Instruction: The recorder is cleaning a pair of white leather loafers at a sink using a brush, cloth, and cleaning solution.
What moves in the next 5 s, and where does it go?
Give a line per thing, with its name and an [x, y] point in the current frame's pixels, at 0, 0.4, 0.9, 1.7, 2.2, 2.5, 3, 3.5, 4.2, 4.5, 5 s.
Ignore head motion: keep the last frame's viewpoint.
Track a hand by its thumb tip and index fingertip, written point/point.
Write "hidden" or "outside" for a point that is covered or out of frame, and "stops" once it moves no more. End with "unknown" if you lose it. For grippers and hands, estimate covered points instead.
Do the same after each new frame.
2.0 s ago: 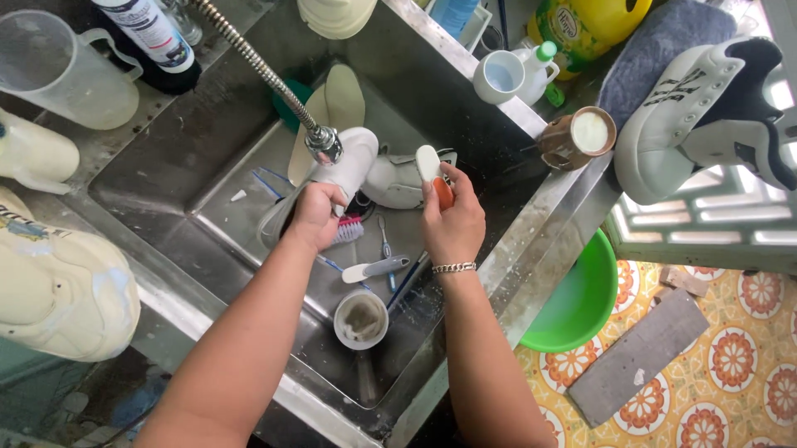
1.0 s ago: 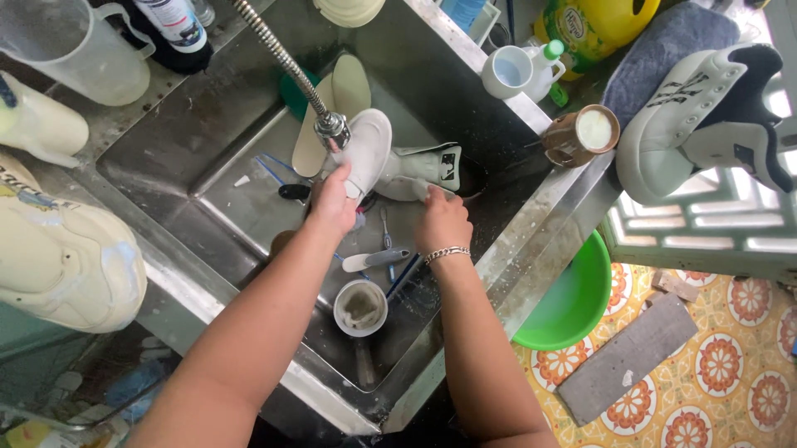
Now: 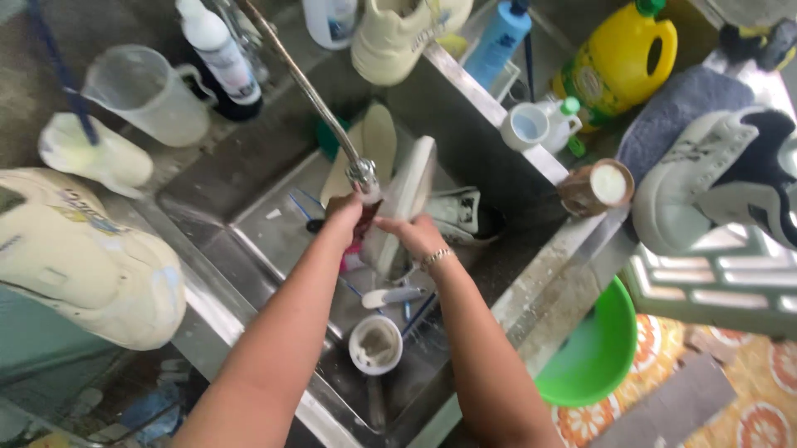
white leather loafer: [403, 205] [418, 187] [446, 205] [186, 418] outside outside outside [319, 437] outside outside outside
pink scrub brush: [350, 256] [350, 256] [350, 256] [337, 260] [358, 226] [396, 283] [678, 207] [647, 200] [695, 303] [481, 374] outside
left hand: [361, 183]/[376, 196] [308, 108]/[307, 91] [287, 120]/[272, 94] [172, 411]/[120, 329] outside/[177, 387] outside/[228, 388] outside/[348, 383] [255, 392]/[313, 348] [275, 404]/[332, 366] [255, 390]/[310, 358] [252, 426]/[311, 395]
right hand: [376, 226]/[387, 221] [403, 232]/[448, 215] [412, 240]/[463, 225] [346, 258]/[338, 234] [349, 237]/[364, 208] [389, 289]/[399, 271] [660, 220]/[664, 206] [622, 211]/[655, 173] [694, 302]/[663, 240] [471, 351]/[488, 290] outside

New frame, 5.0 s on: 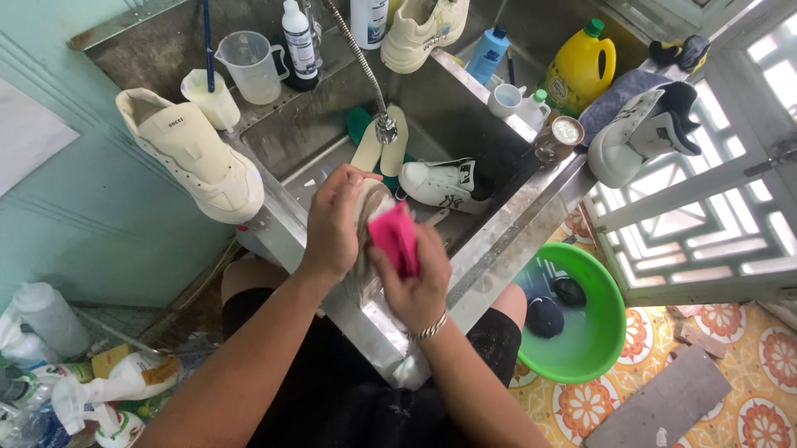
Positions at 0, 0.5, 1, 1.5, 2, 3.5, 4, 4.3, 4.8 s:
white leather loafer: [370, 236] [377, 231] [387, 226] [393, 236] [399, 241] stops
pink scrub brush: [395, 239] [406, 238] [404, 252] [409, 264] [429, 236] [429, 261] [427, 250] [434, 242] [430, 259]
left hand: [352, 176]/[378, 184] [360, 180]/[384, 189] [369, 183]/[393, 190] [377, 191]/[399, 196] [388, 196]/[410, 203] [390, 202]/[412, 209] [396, 205]/[418, 212] [402, 206]/[423, 211] [389, 198]/[411, 204]
right hand: [373, 244]/[397, 222] [381, 254]/[402, 232] [388, 258]/[411, 234] [387, 276]/[411, 252] [409, 240]/[431, 227] [404, 274]/[426, 250] [412, 254]/[436, 234] [417, 246]/[438, 231] [404, 272]/[425, 249]

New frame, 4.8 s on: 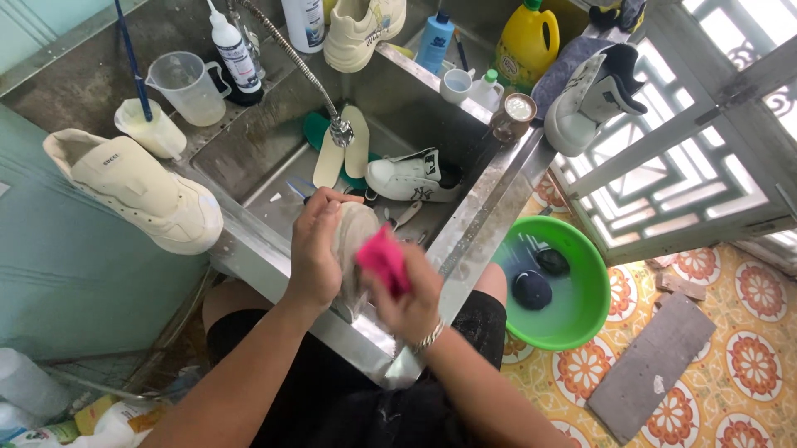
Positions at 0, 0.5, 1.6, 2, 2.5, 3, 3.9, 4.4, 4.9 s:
pink scrub brush: [384, 260] [377, 245] [388, 265] [391, 270] [397, 255] [398, 244] [393, 281] [405, 238] [371, 270]
left hand: [332, 205]/[358, 207] [325, 203]/[354, 204] [329, 210]/[355, 212] [327, 213]/[354, 213] [328, 213]/[356, 213] [334, 215]/[360, 213] [343, 211]/[368, 212] [349, 208]/[373, 213] [349, 199]/[372, 207]
right hand: [359, 278]/[376, 251] [361, 250]/[382, 237] [371, 277]/[393, 247] [375, 276]/[393, 248] [376, 268]/[392, 239] [380, 253]/[395, 227] [379, 283]/[395, 256] [384, 258]/[404, 245] [364, 271]/[380, 240]

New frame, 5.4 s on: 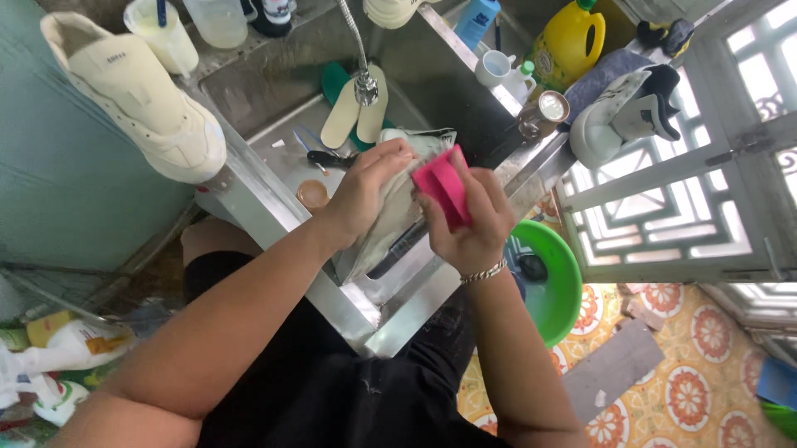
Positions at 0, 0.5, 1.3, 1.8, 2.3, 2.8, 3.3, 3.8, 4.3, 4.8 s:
white leather loafer: [391, 218] [385, 215] [382, 220] [383, 218] [398, 199] [402, 218] [398, 213] [407, 205] [398, 214] [394, 204]
pink scrub brush: [442, 187] [394, 230] [415, 197] [401, 224] [398, 231] [447, 192] [433, 211] [416, 218] [443, 202] [397, 257]
left hand: [396, 156]/[413, 153] [407, 157]/[427, 169] [404, 147]/[421, 155] [404, 153]/[425, 162] [395, 152]/[414, 164] [408, 156]/[424, 172] [404, 156]/[420, 172] [405, 156]/[422, 173] [399, 152]/[411, 165] [382, 148]/[401, 161]
right hand: [419, 203]/[441, 176] [390, 242]/[385, 215] [413, 205]/[413, 175] [396, 244]/[385, 220] [399, 227]/[413, 211] [425, 198]/[448, 178] [402, 231]/[424, 205] [408, 213]/[428, 198] [414, 214]/[434, 200] [385, 261]/[410, 241]

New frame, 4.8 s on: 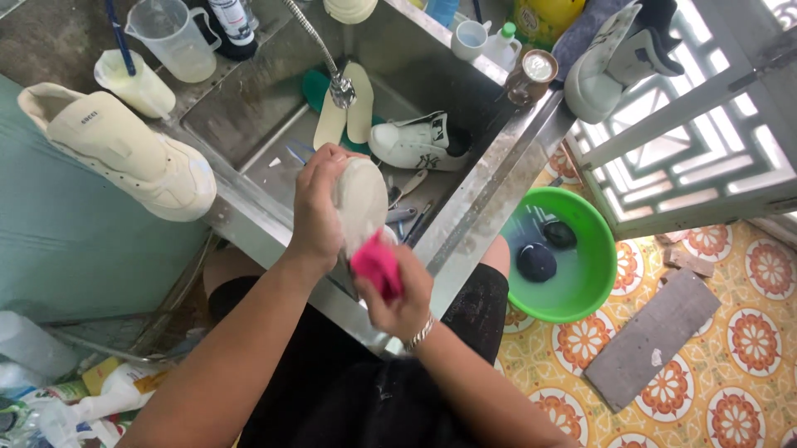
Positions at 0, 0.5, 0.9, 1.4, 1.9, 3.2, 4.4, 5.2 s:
white leather loafer: [360, 212] [357, 210] [352, 217] [324, 223] [297, 271] [282, 286] [276, 292] [282, 291]
pink scrub brush: [376, 264] [388, 250] [393, 239] [374, 264] [387, 269] [373, 250] [377, 271] [376, 292]
left hand: [336, 159]/[360, 167] [331, 160]/[358, 165] [321, 165]/[351, 168] [276, 185]/[307, 178] [222, 259]/[250, 236] [207, 288]/[230, 256] [193, 302]/[220, 270] [194, 298]/[225, 267]
right hand: [365, 269]/[385, 246] [370, 266]/[383, 243] [371, 256]/[389, 236] [355, 274]/[366, 257] [370, 270]/[375, 267] [364, 255]/[375, 249] [366, 277]/[382, 270] [351, 306]/[370, 289]

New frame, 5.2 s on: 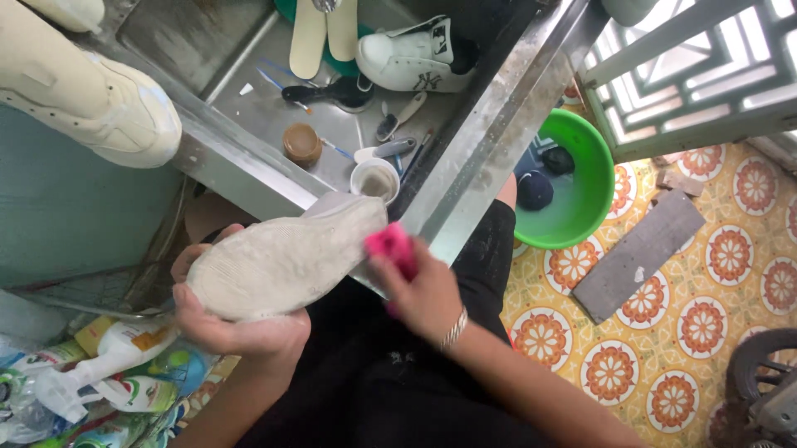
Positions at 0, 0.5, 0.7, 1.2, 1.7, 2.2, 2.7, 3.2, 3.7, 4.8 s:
white leather loafer: [284, 261] [275, 253] [266, 254] [265, 256] [267, 258] [274, 265] [280, 262] [338, 179] [366, 180] [386, 189]
pink scrub brush: [391, 251] [362, 266] [391, 220] [386, 222] [344, 252] [363, 226] [366, 225] [370, 236] [393, 199] [424, 186]
left hand: [176, 282]/[209, 238] [163, 277]/[199, 230] [151, 275]/[198, 234] [154, 278]/[197, 237] [166, 284]/[201, 238] [186, 282]/[210, 235] [198, 276]/[224, 234] [294, 115]/[330, 114] [334, 93]/[367, 98] [363, 105]/[396, 117]
right hand: [365, 270]/[383, 247] [352, 279]/[371, 256] [381, 229]/[406, 228] [362, 240]/[372, 234] [337, 257]/[351, 244] [357, 235]/[369, 213] [347, 257]/[356, 240] [357, 255]/[374, 213] [385, 203]/[407, 153] [405, 217]/[419, 170]

